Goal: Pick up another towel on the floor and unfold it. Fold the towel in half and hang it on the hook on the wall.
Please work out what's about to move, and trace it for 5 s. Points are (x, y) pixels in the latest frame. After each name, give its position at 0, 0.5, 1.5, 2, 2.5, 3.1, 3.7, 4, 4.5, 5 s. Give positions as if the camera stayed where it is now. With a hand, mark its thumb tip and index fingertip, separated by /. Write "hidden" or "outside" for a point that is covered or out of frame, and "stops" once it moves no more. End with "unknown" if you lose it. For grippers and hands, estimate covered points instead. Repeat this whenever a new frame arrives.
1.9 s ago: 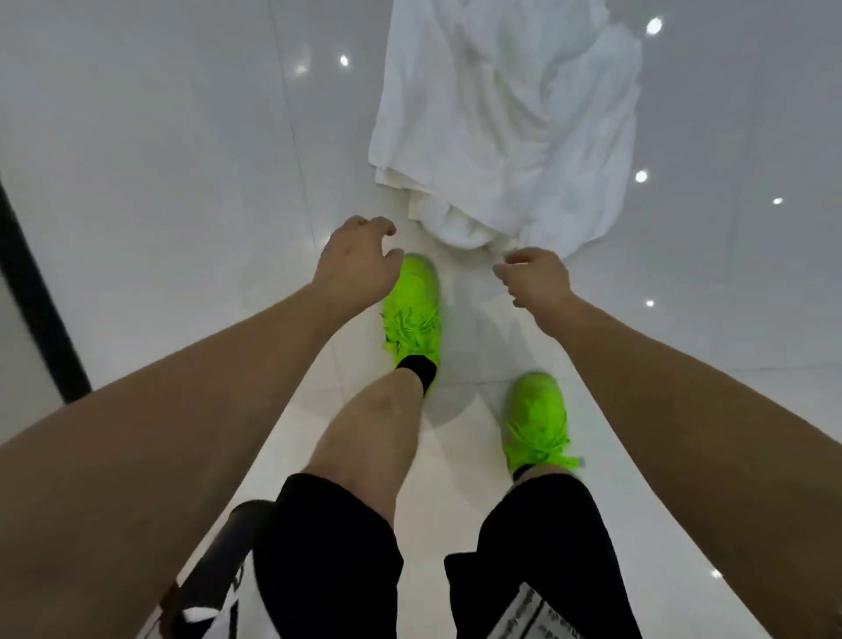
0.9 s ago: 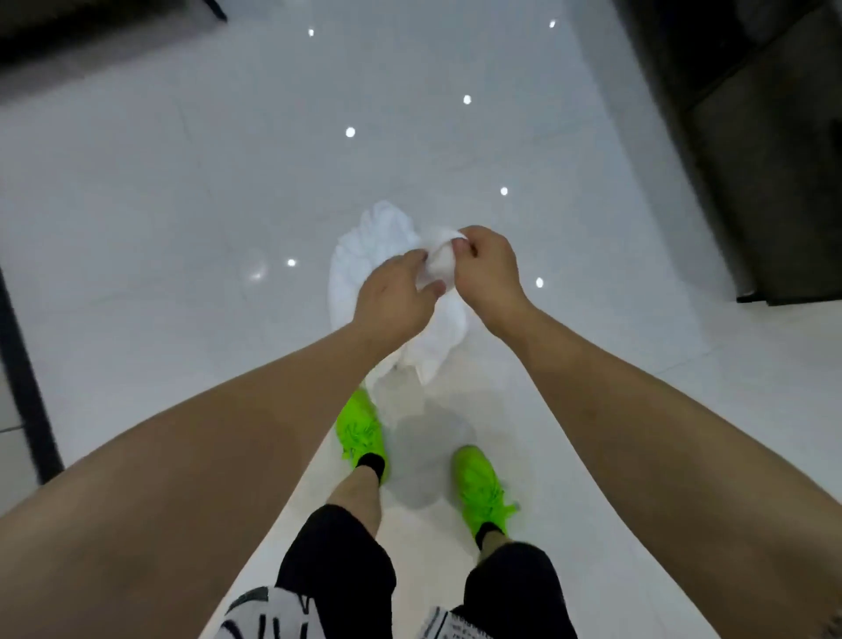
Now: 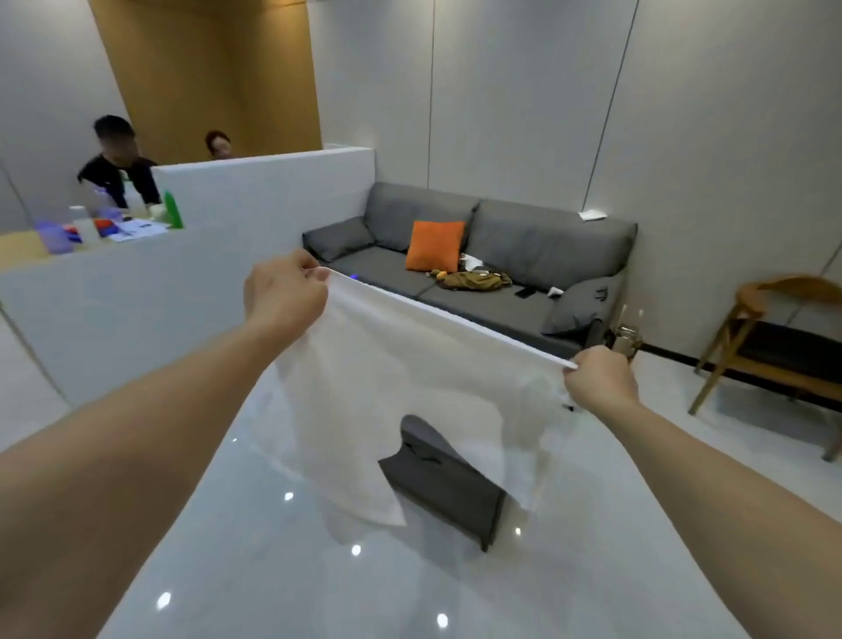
white towel: (414, 382) (562, 353) (588, 249) (486, 261) (370, 217) (431, 245) (491, 355) (494, 366) (461, 369) (453, 388)
left hand: (315, 267)/(317, 273) (595, 275)/(590, 276) (548, 189)/(543, 195) (446, 207)/(432, 212) (321, 166)/(310, 162) (402, 262)/(409, 264) (486, 393)/(488, 397) (468, 388)/(468, 392) (423, 371)/(415, 375) (465, 431)/(456, 445)
right hand: (573, 369)/(571, 380) (584, 262)/(597, 263) (576, 222)/(573, 227) (483, 217)/(489, 218) (400, 163)/(398, 168) (460, 241)/(453, 244) (542, 347)/(538, 353) (519, 343)/(520, 347) (468, 340)/(467, 340) (505, 393)/(512, 394)

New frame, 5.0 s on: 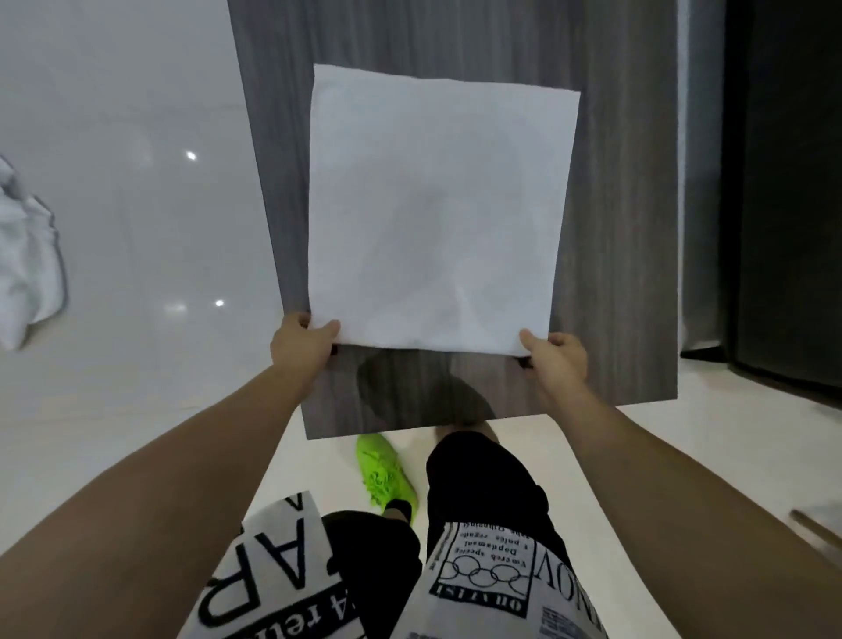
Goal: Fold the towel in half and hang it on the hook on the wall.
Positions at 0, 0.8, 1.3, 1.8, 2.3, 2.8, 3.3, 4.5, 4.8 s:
white towel: (437, 215) outside hidden hidden hidden hidden hidden hidden hidden

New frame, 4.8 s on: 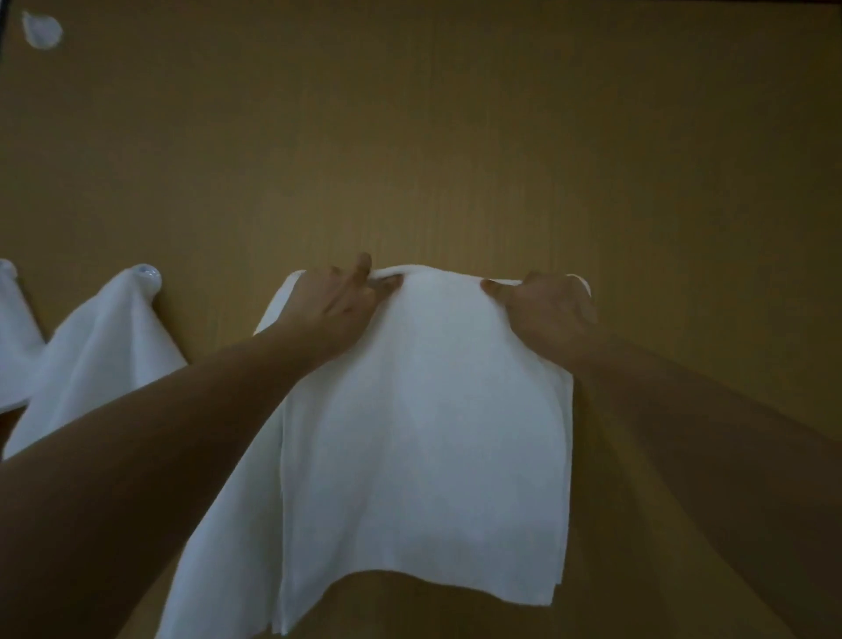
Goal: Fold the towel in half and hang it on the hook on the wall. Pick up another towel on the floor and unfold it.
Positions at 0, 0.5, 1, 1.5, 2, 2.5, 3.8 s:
white towel: (432, 428) (431, 481) (428, 483) (362, 485) (316, 487) hidden hidden
left hand: (374, 289)/(401, 269) (422, 339)/(435, 346) (413, 388)/(420, 391) (351, 434)/(380, 401) outside/(788, 623) unknown
right hand: (491, 290)/(501, 281) (437, 350)/(441, 375) (440, 363)/(436, 398) (407, 429)/(459, 401) outside unknown

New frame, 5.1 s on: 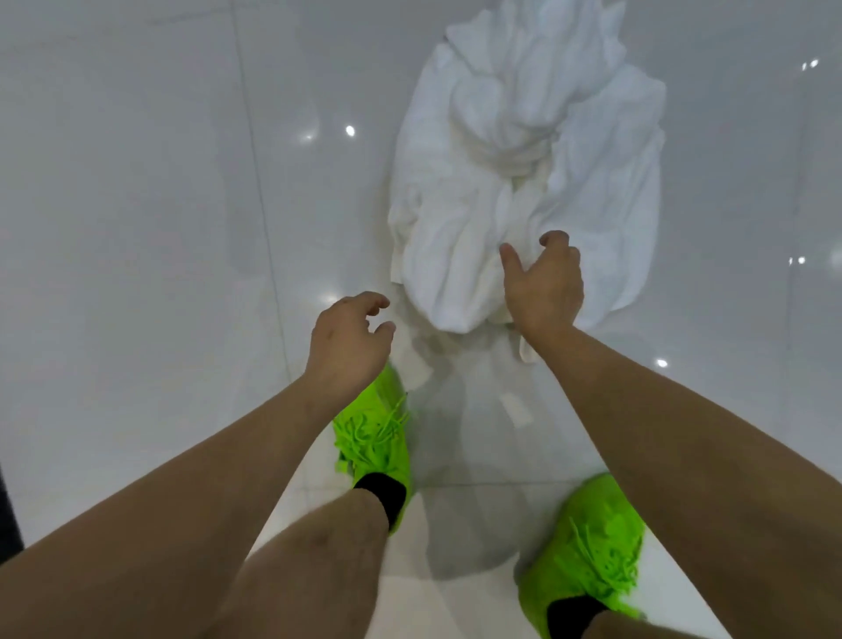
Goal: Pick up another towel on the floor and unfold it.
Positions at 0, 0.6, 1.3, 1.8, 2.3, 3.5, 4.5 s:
white towel: (546, 171) (630, 128) hidden hidden hidden hidden hidden
left hand: (389, 322)/(389, 302) (481, 348)/(481, 313) unknown
right hand: (508, 244)/(544, 241) (676, 308)/(663, 291) unknown

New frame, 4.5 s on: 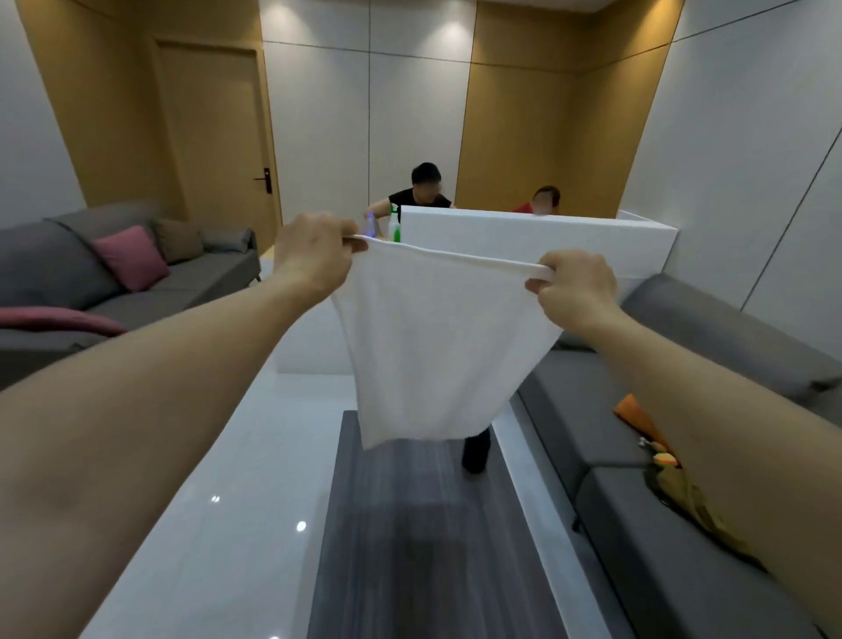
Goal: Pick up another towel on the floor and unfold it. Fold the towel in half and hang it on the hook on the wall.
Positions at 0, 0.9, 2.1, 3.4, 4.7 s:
white towel: (441, 340) outside outside outside hidden
left hand: (357, 236)/(359, 239) outside outside outside unknown
right hand: (533, 281)/(536, 284) outside outside outside outside

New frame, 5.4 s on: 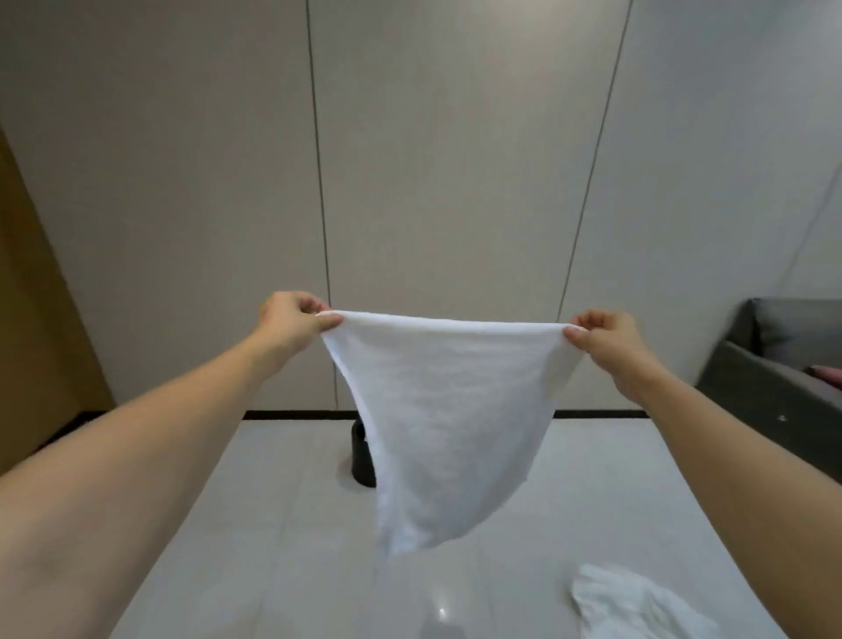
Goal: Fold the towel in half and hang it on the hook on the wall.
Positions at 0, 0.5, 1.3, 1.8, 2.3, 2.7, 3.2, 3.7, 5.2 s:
white towel: (445, 419) (248, 295) outside outside outside outside outside outside hidden
left hand: (340, 316)/(329, 319) (83, 248)/(81, 254) outside outside outside outside outside outside (63, 217)/(71, 205)
right hand: (564, 332)/(567, 337) (303, 253)/(298, 252) outside outside outside outside outside outside (92, 230)/(106, 212)

